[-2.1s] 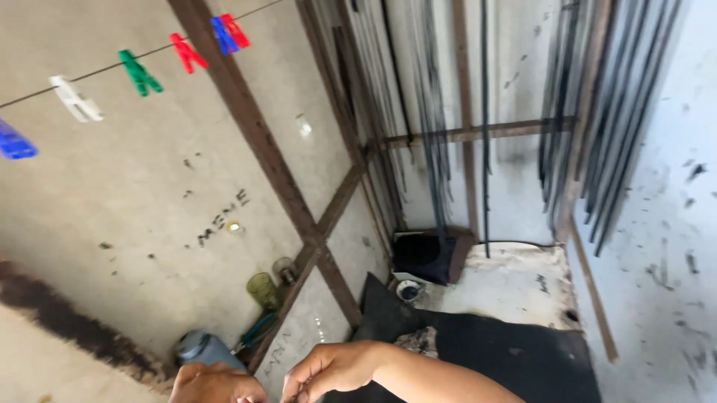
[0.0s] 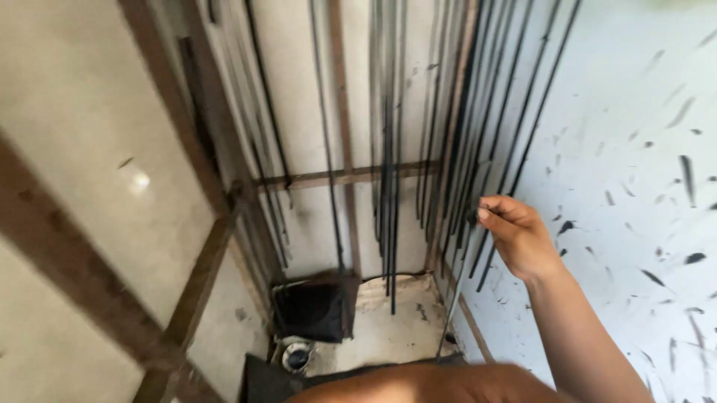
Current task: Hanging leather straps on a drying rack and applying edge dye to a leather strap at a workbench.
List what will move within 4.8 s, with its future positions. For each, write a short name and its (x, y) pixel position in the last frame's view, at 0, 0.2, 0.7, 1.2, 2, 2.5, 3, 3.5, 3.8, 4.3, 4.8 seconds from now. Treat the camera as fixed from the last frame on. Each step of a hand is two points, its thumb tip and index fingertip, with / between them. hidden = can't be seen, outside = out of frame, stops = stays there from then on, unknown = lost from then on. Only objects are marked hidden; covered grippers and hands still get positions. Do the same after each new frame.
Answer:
black leather strap: (460, 280) (488, 195) (523, 182) (546, 159) (575, 124) (593, 108) (598, 104) (601, 102) (607, 102) (614, 102) (601, 101)
left hand: (535, 392)/(563, 399) (465, 199)/(530, 215) (530, 100)/(525, 100) (700, 10)/outside outside outside outside outside outside outside outside
right hand: (482, 215)/(478, 208) (501, 182)/(499, 176) (533, 154)/(532, 144) (558, 138)/(555, 131) (598, 77)/(596, 70) (620, 49)/(618, 44) (624, 42)/(622, 36) (625, 40)/(623, 32) (626, 41)/(623, 33) (637, 39)/(636, 30) (632, 35)/(631, 24)

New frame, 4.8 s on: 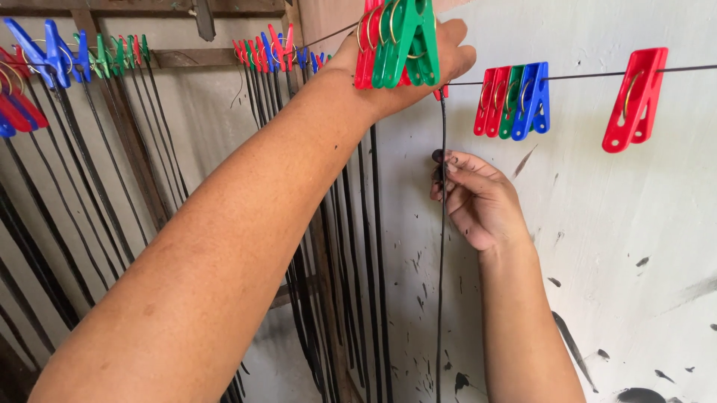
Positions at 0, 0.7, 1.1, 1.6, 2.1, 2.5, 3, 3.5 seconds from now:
black leather strap: (441, 257) (437, 256) (438, 256) (431, 253) (423, 245) (419, 240) (414, 238) (413, 235)
red plastic clothespin: (441, 91) (435, 90) (434, 89) (437, 85) (443, 69) (432, 72) (410, 83) (409, 82)
left hand: (394, 44)/(428, 62) (389, 33)/(418, 50) (387, 25)/(412, 39) (382, 20)/(403, 32) (446, 48)/(451, 48) (435, 52)/(438, 61) (408, 71)/(410, 81) (397, 72)/(398, 83)
right hand: (448, 171)/(443, 159) (436, 167)/(430, 157) (436, 168)/(430, 160) (436, 162)/(429, 152) (429, 161)/(422, 151) (438, 198)/(416, 186) (435, 234)/(408, 229) (432, 259)/(407, 255)

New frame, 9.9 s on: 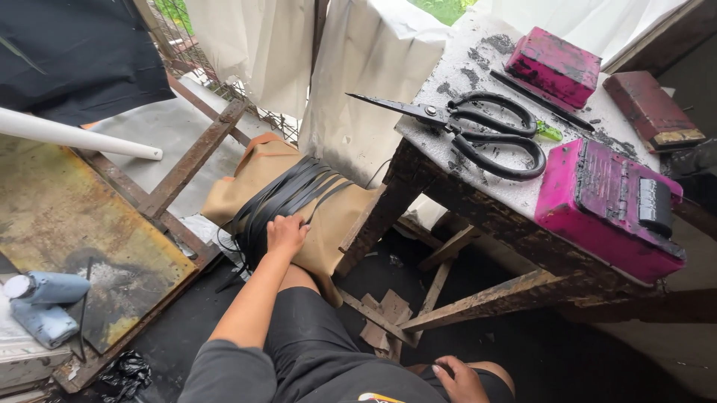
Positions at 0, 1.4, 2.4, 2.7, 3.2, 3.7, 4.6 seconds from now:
black leather strap: (325, 199) (335, 293) (440, 324) (525, 358) (452, 309) (472, 58) (598, 151)
left hand: (308, 226)/(302, 226) (238, 217)/(234, 208) (341, 288)/(344, 285) (474, 338)/(483, 299) (391, 283)/(394, 285) outside (540, 122)/(552, 115)
right hand: (435, 365)/(435, 364) (451, 382)/(446, 389) (637, 364)/(636, 348) outside/(655, 390) outside outside outside

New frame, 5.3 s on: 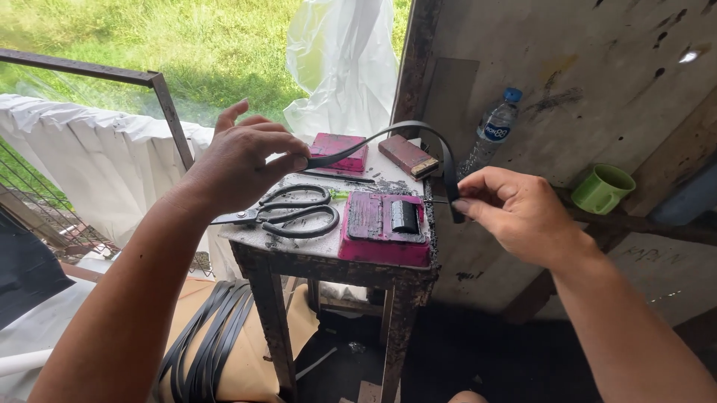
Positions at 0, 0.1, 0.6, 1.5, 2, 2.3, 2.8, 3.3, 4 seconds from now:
black leather strap: (336, 157) (333, 153) (320, 147) (301, 148) (281, 146) (281, 167) (290, 163) (295, 185) (330, 196)
left hand: (303, 162)/(307, 162) (300, 160)/(303, 162) (290, 158)/(289, 160) (264, 158)/(263, 160) (240, 165)/(244, 164) (267, 172)/(270, 152) (266, 167)/(270, 157) (271, 178)/(275, 170) (310, 192)/(316, 188)
right hand: (459, 206)/(456, 193) (445, 201)/(445, 189) (414, 201)/(415, 186) (414, 203)/(412, 188) (406, 202)/(396, 186) (405, 199)/(392, 188) (406, 201)/(390, 190) (413, 207)/(399, 202) (455, 208)/(443, 205)

